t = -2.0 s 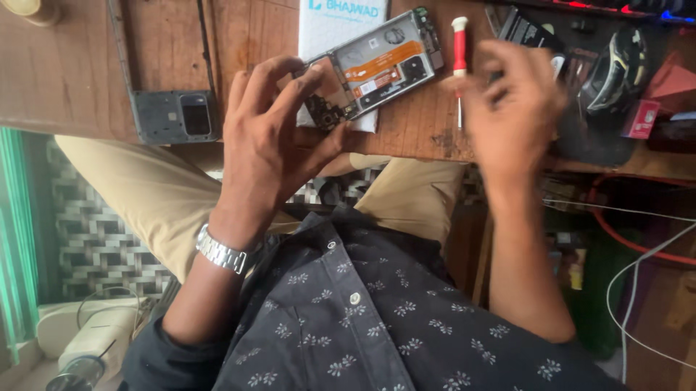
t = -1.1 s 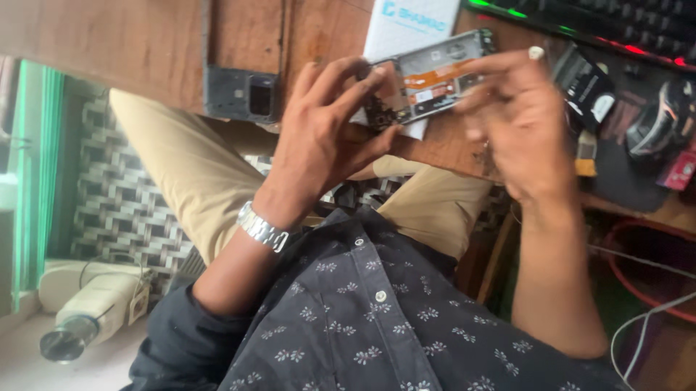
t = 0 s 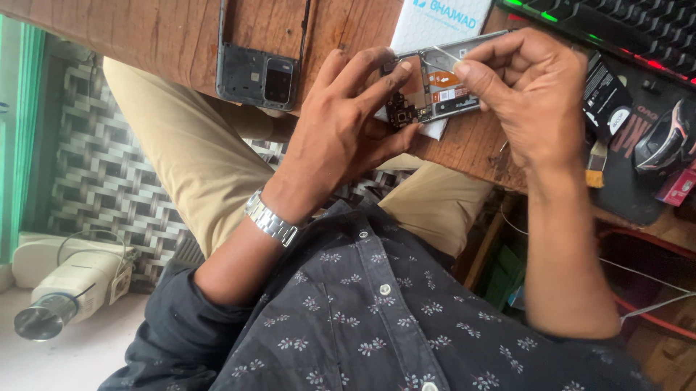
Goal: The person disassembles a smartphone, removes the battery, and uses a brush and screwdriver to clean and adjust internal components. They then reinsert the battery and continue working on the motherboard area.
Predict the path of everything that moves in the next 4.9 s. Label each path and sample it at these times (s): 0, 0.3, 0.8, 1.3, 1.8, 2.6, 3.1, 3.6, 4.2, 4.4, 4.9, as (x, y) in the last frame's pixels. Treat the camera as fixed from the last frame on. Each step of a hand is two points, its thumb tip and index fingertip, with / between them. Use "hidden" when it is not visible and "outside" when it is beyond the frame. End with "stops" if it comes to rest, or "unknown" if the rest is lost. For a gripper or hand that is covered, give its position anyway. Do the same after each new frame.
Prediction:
left hand: (411, 127)/(411, 63) (410, 125)/(412, 59) (411, 125)/(413, 59) (412, 127)/(411, 62) (411, 127)/(413, 60) (411, 126)/(412, 59) (412, 127)/(414, 59) (411, 126)/(414, 60) (410, 127)/(413, 62) (410, 128)/(402, 61) (416, 145)/(414, 68)
right hand: (460, 64)/(469, 53) (466, 58)/(469, 53) (462, 86)/(479, 50) (468, 71)/(481, 57) (465, 46)/(474, 41) (474, 74)/(463, 59) (461, 80)/(466, 62) (465, 89)/(467, 72) (460, 77)/(458, 64) (457, 70)/(452, 52) (457, 72)/(452, 54)

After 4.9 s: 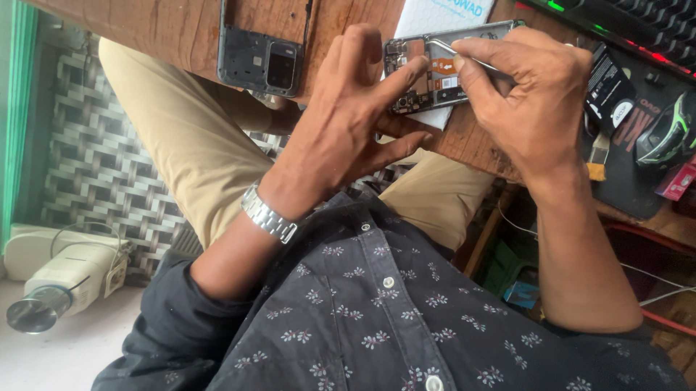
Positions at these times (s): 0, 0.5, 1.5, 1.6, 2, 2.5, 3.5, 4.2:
curved metal tweezers: (478, 63) (478, 63) (480, 64) (479, 68) (472, 72) (463, 78) (453, 79) (647, 146)
left hand: (420, 134)/(421, 53) (421, 130)/(422, 49) (420, 123)/(421, 50) (421, 123)/(421, 50) (421, 123)/(423, 51) (421, 115)/(417, 52) (417, 112)/(420, 56) (408, 116)/(409, 62)
right hand: (465, 58)/(460, 38) (465, 60)/(461, 38) (468, 63)/(465, 41) (462, 63)/(463, 49) (466, 72)/(460, 48) (449, 66)/(450, 47) (442, 66)/(443, 59) (637, 133)/(648, 137)

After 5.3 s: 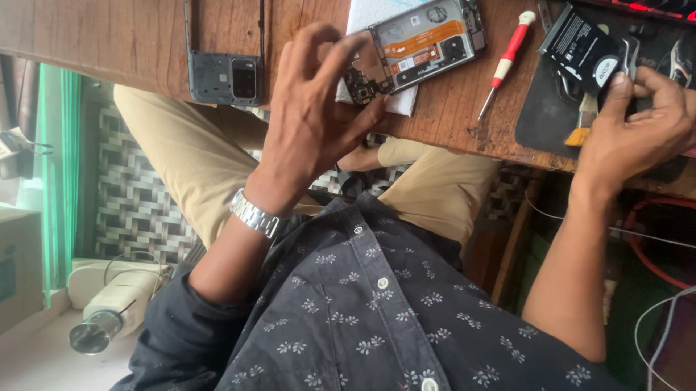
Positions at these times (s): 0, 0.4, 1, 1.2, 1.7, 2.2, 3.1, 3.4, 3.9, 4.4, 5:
opened smartphone chassis with orange flex cable: (411, 47) (412, 46) (411, 46) (412, 45) (413, 44) (413, 44) (409, 40) (410, 37) (409, 26) (408, 17) (406, 16)
curved metal tweezers: (630, 78) (629, 79) (630, 79) (629, 78) (632, 77) (631, 77) (446, 56) (466, 39) (443, 47) (434, 41) (433, 40)
left hand: (380, 99)/(360, 36) (377, 102)/(363, 38) (379, 103)/(367, 33) (379, 103)/(368, 35) (378, 103)/(370, 34) (380, 102)/(365, 35) (380, 96)/(365, 27) (382, 96)/(367, 24) (380, 92)/(361, 12) (387, 82)/outside (384, 82)/outside
right hand: (624, 71)/(632, 64) (627, 70)/(634, 64) (629, 69)/(635, 64) (631, 70)/(634, 67) (631, 73)/(642, 57) (632, 67)/(641, 57) (440, 62)/(439, 27) (427, 42)/(431, 14) (419, 43)/(429, 27) (410, 42)/(419, 20) (410, 42)/(418, 23)

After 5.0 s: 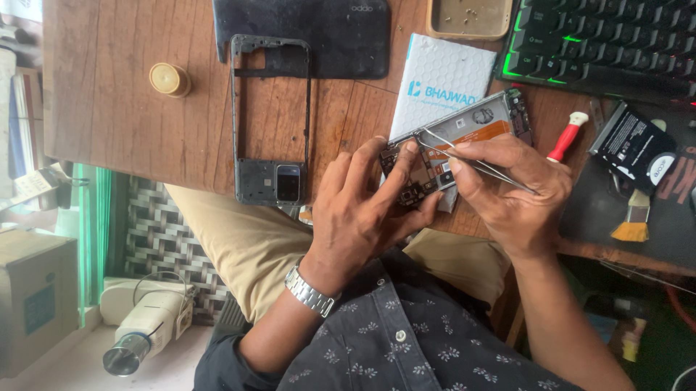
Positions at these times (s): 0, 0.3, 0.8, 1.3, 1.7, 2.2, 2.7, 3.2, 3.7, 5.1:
opened smartphone chassis with orange flex cable: (457, 148) (455, 148) (455, 147) (455, 148) (455, 147) (454, 149) (455, 149) (455, 148) (455, 148) (454, 168)
curved metal tweezers: (481, 164) (492, 166) (480, 167) (480, 167) (480, 170) (478, 169) (481, 170) (480, 169) (479, 169) outside
left hand: (429, 196)/(413, 137) (433, 197)/(414, 137) (432, 195)/(414, 136) (431, 194)/(412, 137) (430, 195)/(412, 139) (432, 196)/(411, 140) (430, 195)/(413, 139) (432, 197)/(412, 139) (432, 196)/(412, 140) (428, 208)/(402, 156)
right hand: (457, 162)/(466, 147) (466, 160)/(474, 148) (458, 162)/(466, 154) (457, 164)/(465, 151) (458, 166)/(465, 154) (458, 164)/(464, 154) (458, 164)/(466, 152) (457, 164)/(464, 151) (456, 164)/(465, 156) outside

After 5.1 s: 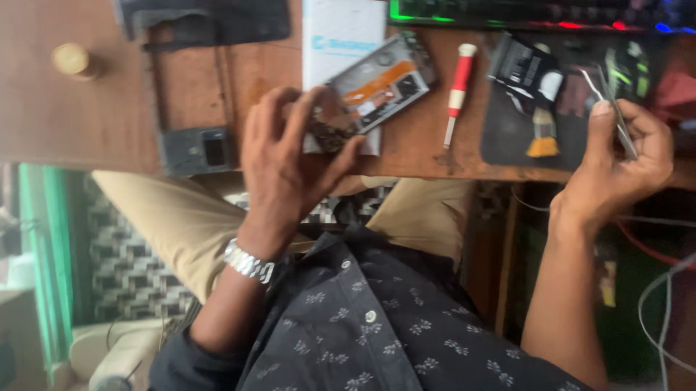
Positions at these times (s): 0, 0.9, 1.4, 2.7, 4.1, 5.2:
opened smartphone chassis with orange flex cable: (368, 92) (372, 102) (371, 107) (377, 100) (360, 131) (359, 132)
curved metal tweezers: (611, 114) (584, 130) stops
red and cream screwdriver: (457, 95) (457, 95) (481, 89) (465, 88) (465, 93) (465, 93)
left hand: (355, 140)/(315, 87) (342, 139)/(318, 69) (349, 125)/(288, 38) (329, 76)/(318, 72) (365, 52)/(370, 47) (377, 58)/(382, 53)
right hand: (597, 111)/(610, 114) (465, 110)/(479, 90) (475, 104)/(483, 87) (405, 133)/(432, 56) (365, 188)/(395, 111) (363, 189)/(392, 110)

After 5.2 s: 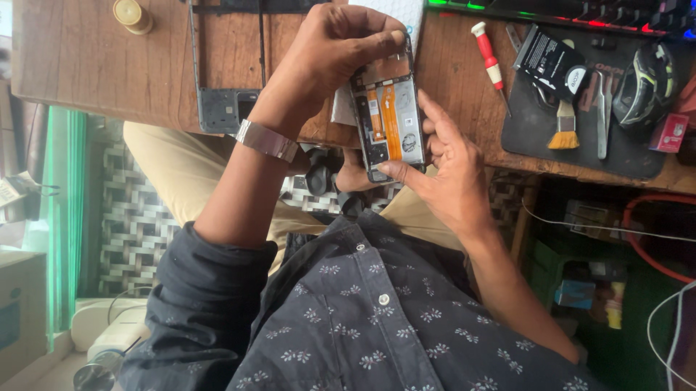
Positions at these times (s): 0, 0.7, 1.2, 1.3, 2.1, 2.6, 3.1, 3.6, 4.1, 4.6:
left hand: (412, 31)/(416, 28) (419, 40)/(424, 33) (424, 38)/(426, 35) (425, 38)/(427, 35) (425, 41)/(435, 31) (416, 46)/(421, 37) (415, 37)/(419, 29) (412, 14)/(405, 2) (396, 33)/(383, 17) (363, 78)/(380, 37)
right hand: (384, 166)/(419, 90) (418, 62)/(417, 37) (413, 46)/(410, 30) (411, 43)/(408, 26) (408, 35)/(406, 21) (414, 44)/(413, 35) (423, 91)/(442, 49) (375, 145)/(409, 81) (369, 137)/(401, 80) (532, 90)/(542, 76)

